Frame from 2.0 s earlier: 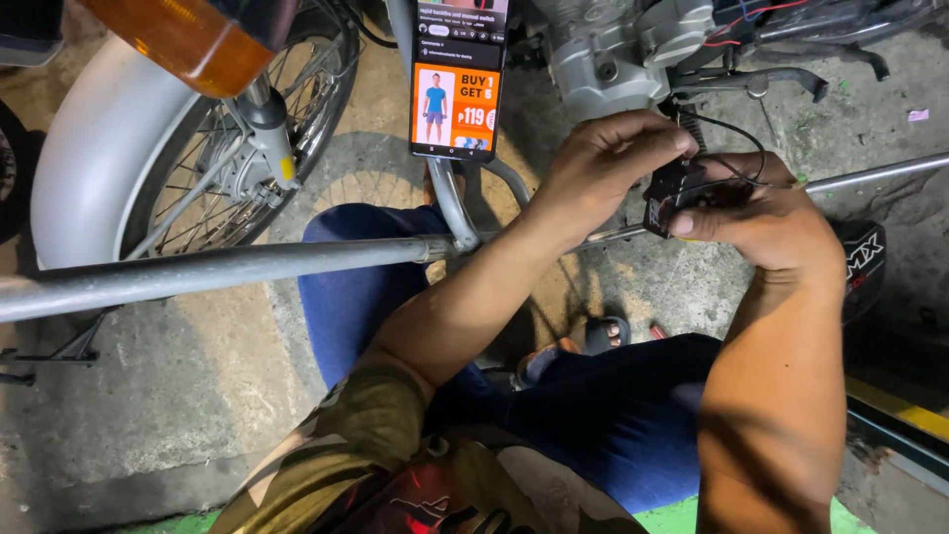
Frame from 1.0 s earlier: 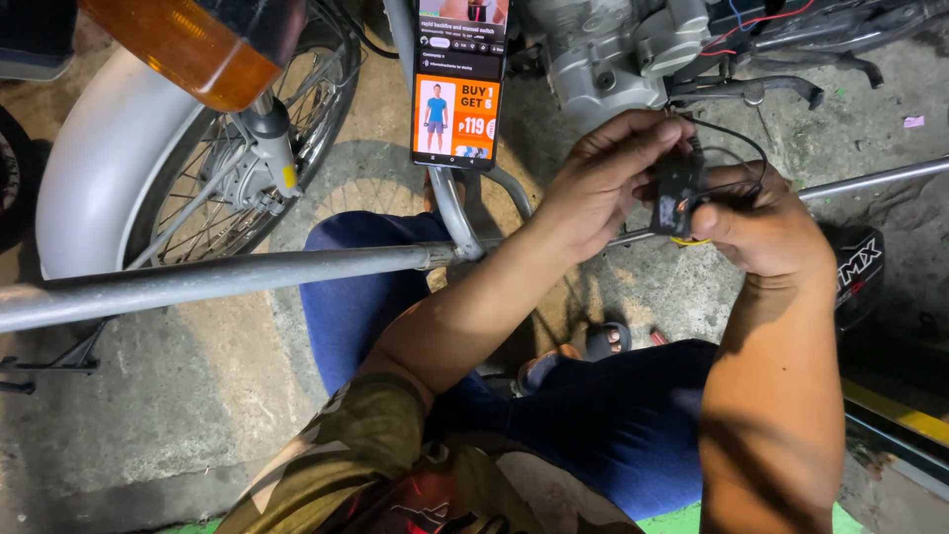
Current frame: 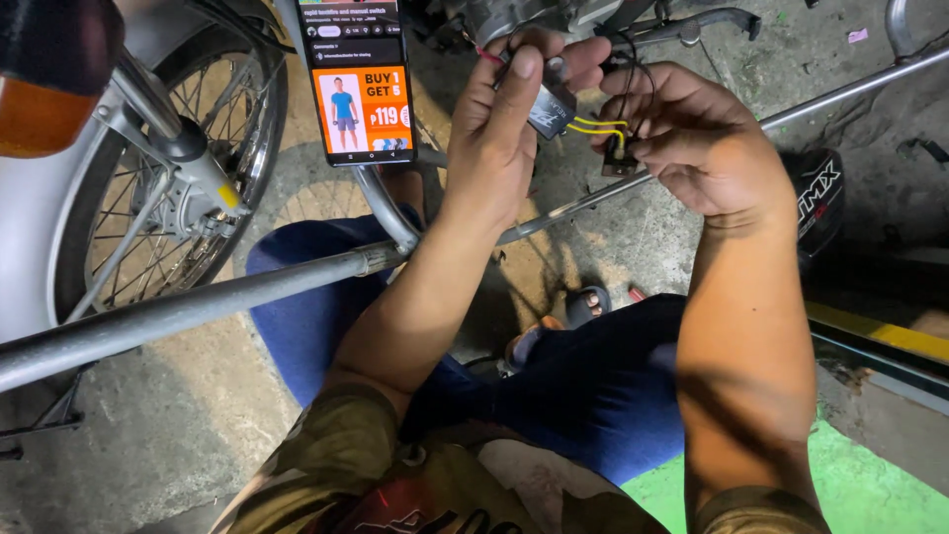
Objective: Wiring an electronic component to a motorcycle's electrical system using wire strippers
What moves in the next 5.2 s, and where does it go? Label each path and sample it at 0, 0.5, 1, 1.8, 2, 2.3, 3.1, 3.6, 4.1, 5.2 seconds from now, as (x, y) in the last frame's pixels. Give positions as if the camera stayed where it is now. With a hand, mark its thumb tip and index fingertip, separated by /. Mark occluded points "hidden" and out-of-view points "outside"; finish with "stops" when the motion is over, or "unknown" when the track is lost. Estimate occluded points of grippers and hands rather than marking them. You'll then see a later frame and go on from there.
black electronic module with wires and switch: (549, 107) (554, 99) (558, 98) (550, 97) (547, 108) (570, 173) (697, 490) (618, 441) (636, 409) hidden
green-handled wire stripper: hidden hidden hidden hidden hidden hidden (685, 479) (612, 394) (720, 465) (797, 220)
left hand: (528, 62)/(557, 50) (527, 63)/(552, 46) (529, 69)/(556, 47) (522, 74)/(546, 45) (541, 101)/(542, 50) (546, 150)/(537, 130) (707, 491)/(690, 449) (610, 434)/(610, 406) (637, 397)/(648, 390) (723, 207)/(737, 204)
right hand: (642, 157)/(610, 84) (645, 124)/(624, 75) (677, 73)/(649, 108) (692, 67)/(703, 54) (717, 83)/(722, 64) (744, 140)/(748, 124) (677, 416)/(696, 401) (600, 425)/(617, 416) (709, 472)/(714, 465) (800, 256)/(868, 164)

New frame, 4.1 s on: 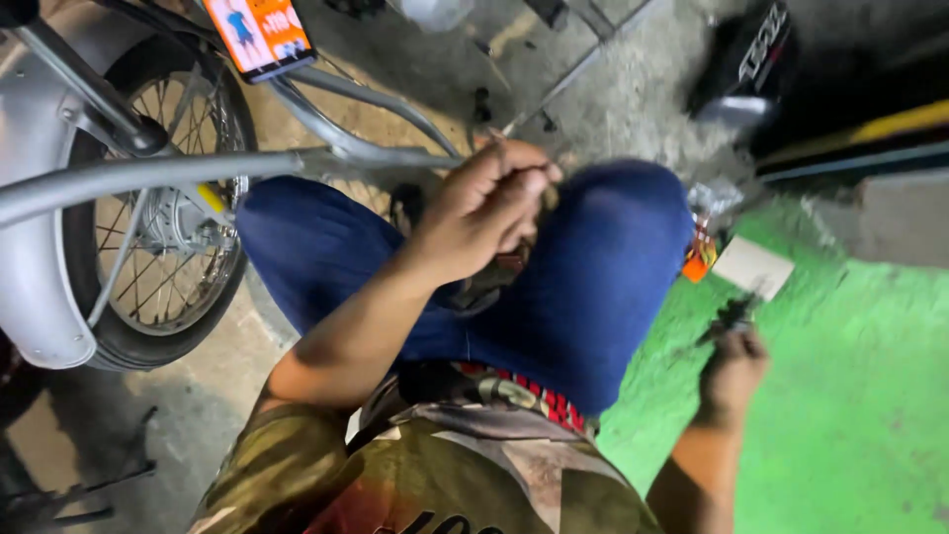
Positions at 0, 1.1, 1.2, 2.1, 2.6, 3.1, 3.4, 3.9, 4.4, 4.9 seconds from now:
black electronic module with wires and switch: (543, 199) hidden hidden (533, 102) (513, 99) (504, 87) (509, 96) (496, 111) (488, 112) (503, 68)
green-handled wire stripper: (731, 320) outside outside (617, 10) (603, 7) (592, 6) (597, 40) outside hidden hidden
left hand: (537, 183)/(549, 179) outside outside (539, 28)/(547, 16) (521, 15)/(528, 19) outside/(510, 15) outside/(523, 10) (509, 11)/(517, 16) (476, 33)/(480, 24) (491, 1)/outside
right hand: (719, 328)/(722, 319) (654, 15)/outside (646, 32)/outside (629, 57)/outside (621, 41)/outside (603, 47)/outside (570, 84)/(565, 37) outside (631, 148)/(672, 178) outside

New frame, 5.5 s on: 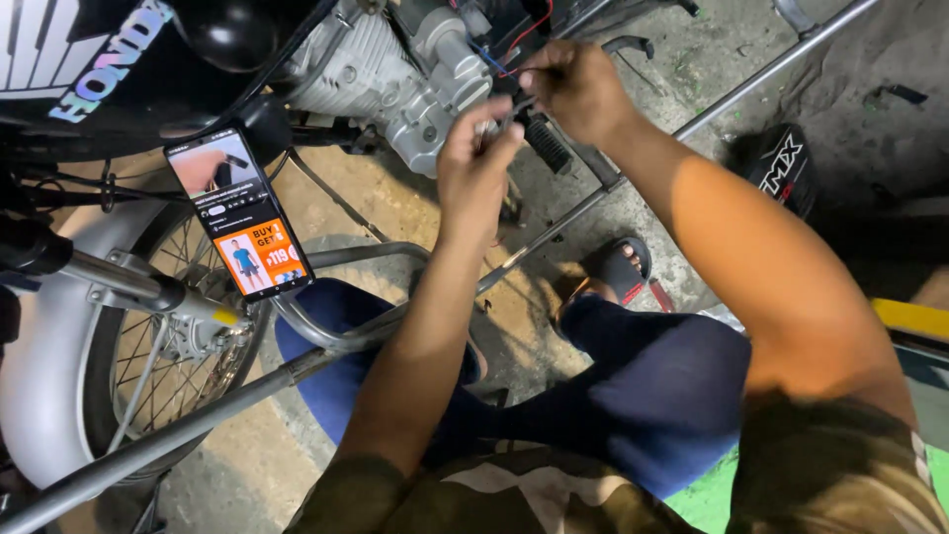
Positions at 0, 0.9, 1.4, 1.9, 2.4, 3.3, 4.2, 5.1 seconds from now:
black electronic module with wires and switch: (507, 193) (455, 134) (449, 116) (480, 138) (490, 136) (483, 138) (486, 136) (490, 102)
green-handled wire stripper: hidden hidden (673, 388) (700, 338) (734, 274) (545, 49) (547, 52) (531, 66)
red motorcycle wire: (525, 39) hidden hidden hidden (521, 25) (530, 4) stops
left hand: (517, 130)/(502, 109) (445, 79)/(432, 63) (437, 61)/(434, 71) (458, 91)/(462, 88) (496, 36)/(506, 27) (491, 44)/(500, 31) (497, 44)/(504, 36) (491, 37)/(501, 35)
right hand: (523, 78)/(525, 84) (723, 268)/(731, 260) (628, 395)/(679, 394) (672, 390)/(686, 371) (711, 300)/(734, 273) (554, 80)/(563, 21) (555, 79)/(559, 40) (514, 98)/(517, 103)

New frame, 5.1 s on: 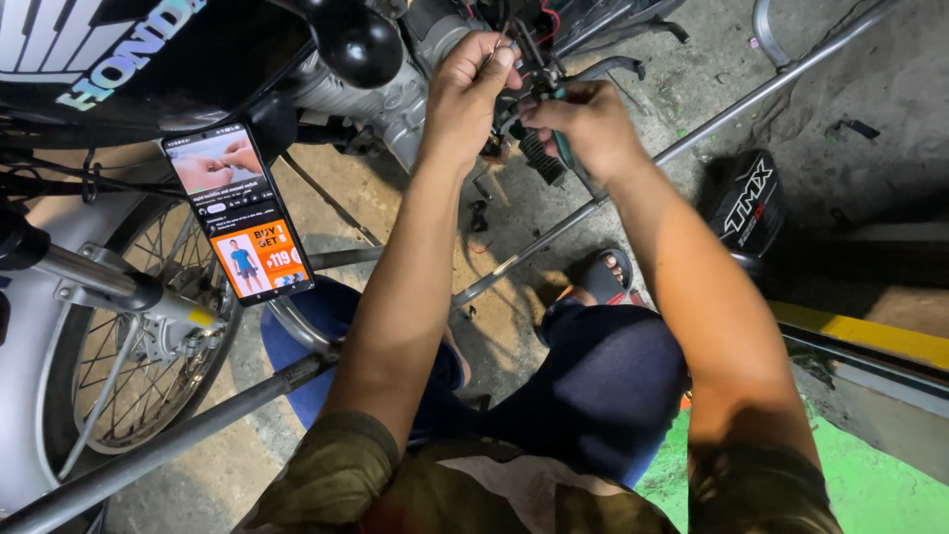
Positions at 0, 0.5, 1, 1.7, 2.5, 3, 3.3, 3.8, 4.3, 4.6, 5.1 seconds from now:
black electronic module with wires and switch: (503, 119) (498, 145) (494, 143) (499, 130) (495, 134) (492, 133) (494, 127) (490, 146) (482, 155) stops
green-handled wire stripper: (546, 86) (690, 236) hidden hidden hidden hidden hidden hidden hidden hidden hidden
red motorcycle wire: (552, 25) (543, 34) (535, 47) (512, 61) (512, 61) (512, 61) (512, 61) (512, 61) (534, 42) (539, 59) (521, 87)
left hand: (508, 55)/(519, 53) (504, 60)/(513, 56) (492, 63)/(514, 55) (490, 57)/(496, 65) (470, 67)/(488, 66) (455, 87)/(472, 75) (467, 117)/(461, 94) (488, 103)/(490, 95) (480, 100)/(482, 103) (470, 100)/(477, 89) (478, 87)/(488, 85)
right hand: (527, 116)/(528, 121) (666, 249)/(680, 244) (657, 217)/(654, 186) (505, 154)/(499, 124) (518, 159)/(502, 122) (514, 159)/(502, 126) (515, 155)/(503, 110) (497, 173)/(494, 133) (523, 64)/(523, 58) (520, 73)/(524, 71) (518, 110)/(518, 103)

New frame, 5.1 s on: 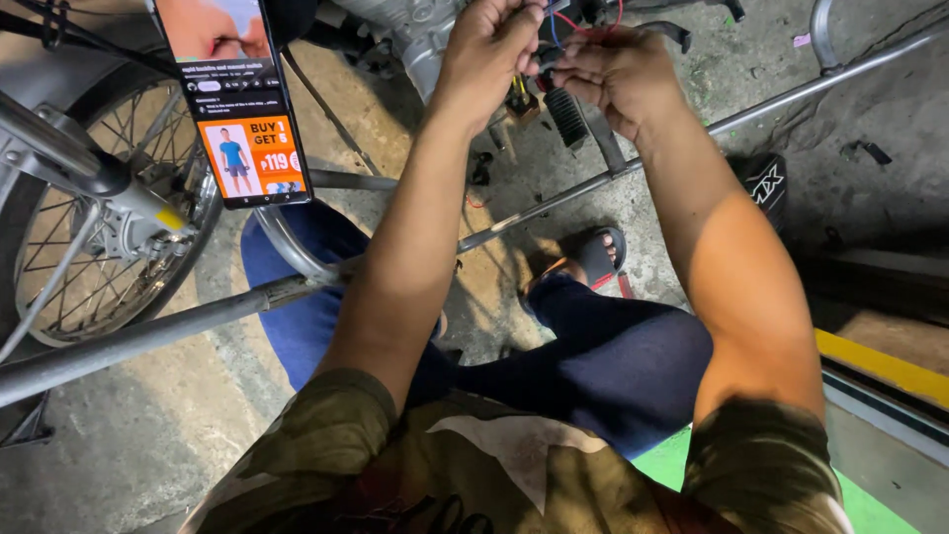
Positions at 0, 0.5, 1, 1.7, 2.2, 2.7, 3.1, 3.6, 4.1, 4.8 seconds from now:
black electronic module with wires and switch: (522, 92) (518, 94) (531, 89) (536, 85) (527, 103) (527, 101) (527, 99) (527, 108) (524, 111) (533, 114)
red motorcycle wire: (581, 24) (577, 13) outside outside outside outside outside outside outside outside
left hand: (537, 12)/(548, 11) (535, 17)/(540, 24) (554, 20)/(558, 32) (560, 19)/(568, 15) (558, 4)/(559, 15) (565, 9)/(564, 21) (563, 7)/(563, 17) (566, 12)/(566, 17) (571, 9)/(570, 15) (577, 3)/(573, 9)
right hand: (568, 52)/(570, 44) (558, 48)/(557, 56) (570, 23)/(567, 31) (568, 25)/(565, 32) (581, 33)/outside (576, 24)/(581, 17) (586, 15)/(576, 28) (578, 23)/(580, 14) (590, 9)/(593, 30) (587, 19)/(590, 17)

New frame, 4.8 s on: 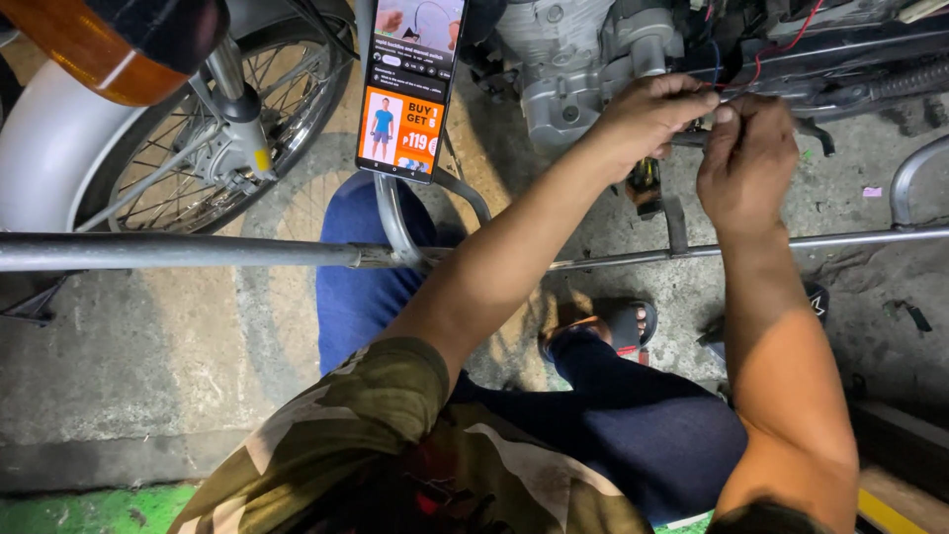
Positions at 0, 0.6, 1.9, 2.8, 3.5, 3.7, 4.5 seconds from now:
black electronic module with wires and switch: (642, 177) (638, 178) (649, 179) (641, 173) (655, 175) (646, 167) (629, 162)
red motorcycle wire: (747, 77) (758, 68) (742, 88) (730, 89) (736, 91) (717, 90) (797, 165)
left hand: (716, 97)/(708, 101) (703, 103)/(705, 102) (715, 105)/(709, 105) (713, 102)/(711, 105) (723, 105)/(718, 112) (677, 116)/(693, 106) (638, 139)/(668, 123)
right hand: (730, 113)/(731, 112) (714, 125)/(739, 91) (733, 116)/(738, 108) (730, 125)/(753, 95) (783, 93)/(773, 124) (735, 78)/(752, 69) (766, 163)/(772, 171)

